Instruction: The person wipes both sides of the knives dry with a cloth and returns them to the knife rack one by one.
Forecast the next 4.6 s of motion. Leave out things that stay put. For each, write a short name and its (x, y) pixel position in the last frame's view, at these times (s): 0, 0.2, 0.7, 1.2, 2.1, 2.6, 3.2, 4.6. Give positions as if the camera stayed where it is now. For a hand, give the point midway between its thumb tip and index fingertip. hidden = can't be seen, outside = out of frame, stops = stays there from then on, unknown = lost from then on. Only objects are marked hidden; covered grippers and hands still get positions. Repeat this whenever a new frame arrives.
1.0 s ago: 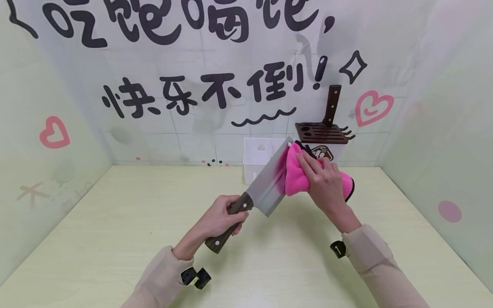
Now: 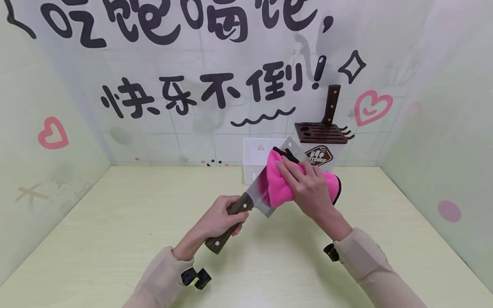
pink cloth with black trim: (298, 181) (298, 179) (304, 173) (307, 172) (294, 183) (285, 191) (278, 199) (284, 201)
right hand: (276, 169) (276, 167) (281, 163) (286, 161) (271, 171) (261, 180) (253, 191) (259, 192)

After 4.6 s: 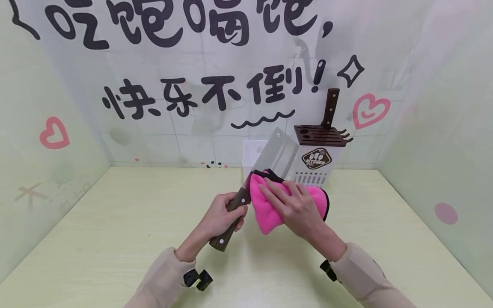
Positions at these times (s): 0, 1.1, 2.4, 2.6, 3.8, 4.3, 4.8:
pink cloth with black trim: (284, 202) (276, 203) (268, 215) (266, 220) (265, 225) (269, 214) (274, 207)
left hand: (241, 208) (240, 201) (236, 196) (237, 194) (236, 195) stops
right hand: (259, 193) (250, 198) (242, 205) (240, 210) (239, 216) (244, 202) (251, 199)

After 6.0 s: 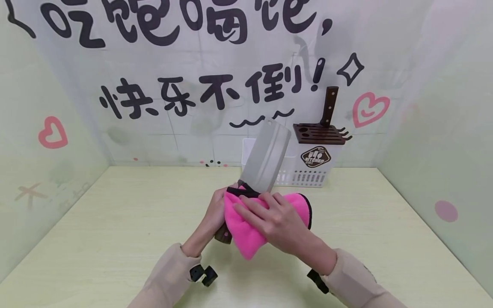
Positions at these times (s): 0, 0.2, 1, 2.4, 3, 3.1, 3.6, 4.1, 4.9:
pink cloth with black trim: (263, 218) (261, 219) (254, 238) (263, 222) (270, 208) (271, 207) (273, 200) (271, 207) (263, 223)
right hand: (237, 208) (234, 209) (225, 230) (236, 215) (243, 200) (245, 198) (248, 192) (245, 198) (237, 214)

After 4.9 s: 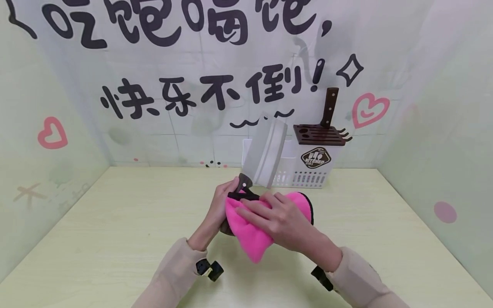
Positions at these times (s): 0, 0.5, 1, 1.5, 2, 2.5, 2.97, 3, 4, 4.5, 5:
wooden-handled cleaver: (254, 169) (253, 167) (253, 167) (255, 168) (257, 173) (256, 175) (251, 173) (251, 173) (255, 178) stops
pink cloth with black trim: (266, 220) (261, 230) (257, 238) (256, 238) (263, 231) (270, 229) (278, 217) (279, 216) (277, 209) (279, 208) (281, 206)
left hand: (235, 184) (236, 182) (236, 180) (238, 181) (238, 186) (241, 189) (243, 192) (243, 193) (247, 209) stops
right hand: (240, 211) (233, 220) (230, 231) (230, 233) (236, 225) (244, 220) (252, 205) (253, 204) (252, 197) (254, 200) (257, 198)

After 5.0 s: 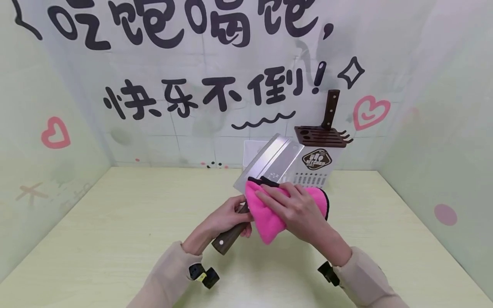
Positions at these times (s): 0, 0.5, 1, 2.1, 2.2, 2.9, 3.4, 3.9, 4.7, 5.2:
wooden-handled cleaver: (257, 181) (256, 181) (254, 176) (249, 175) (249, 174) (246, 169) (244, 166) stops
pink cloth with black trim: (283, 207) (283, 204) (280, 202) (274, 217) (273, 219) (267, 231) (264, 239) (260, 245) (261, 242) (266, 228)
left hand: (252, 211) (253, 208) (250, 197) (247, 190) (247, 190) (244, 188) (243, 184) stops
right hand: (259, 199) (258, 197) (256, 197) (248, 209) (247, 211) (239, 223) (236, 231) (232, 240) (233, 239) (238, 225)

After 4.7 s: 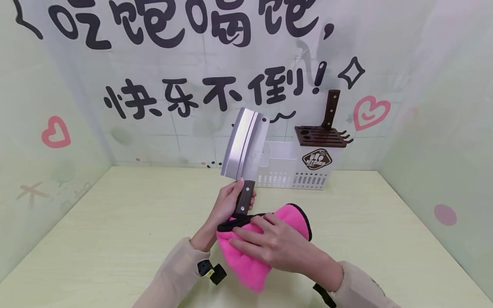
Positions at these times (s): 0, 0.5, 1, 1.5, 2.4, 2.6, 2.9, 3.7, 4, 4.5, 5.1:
wooden-handled cleaver: (242, 163) (242, 163) (245, 166) (248, 168) (247, 170) (246, 169) (245, 168) (246, 169) (247, 169) (251, 171) (256, 177)
pink cloth with black trim: (261, 241) (266, 228) (272, 217) (275, 210) (269, 223) (268, 228) (263, 238) (259, 252) (262, 246) (268, 236) (281, 221)
left hand: (241, 184) (241, 185) (241, 188) (243, 188) (244, 190) (244, 189) (247, 190) (249, 188) (248, 190) (247, 193) (245, 188)
right hand: (233, 238) (238, 225) (246, 212) (250, 201) (242, 214) (239, 219) (235, 231) (230, 252) (233, 246) (241, 233) (254, 214)

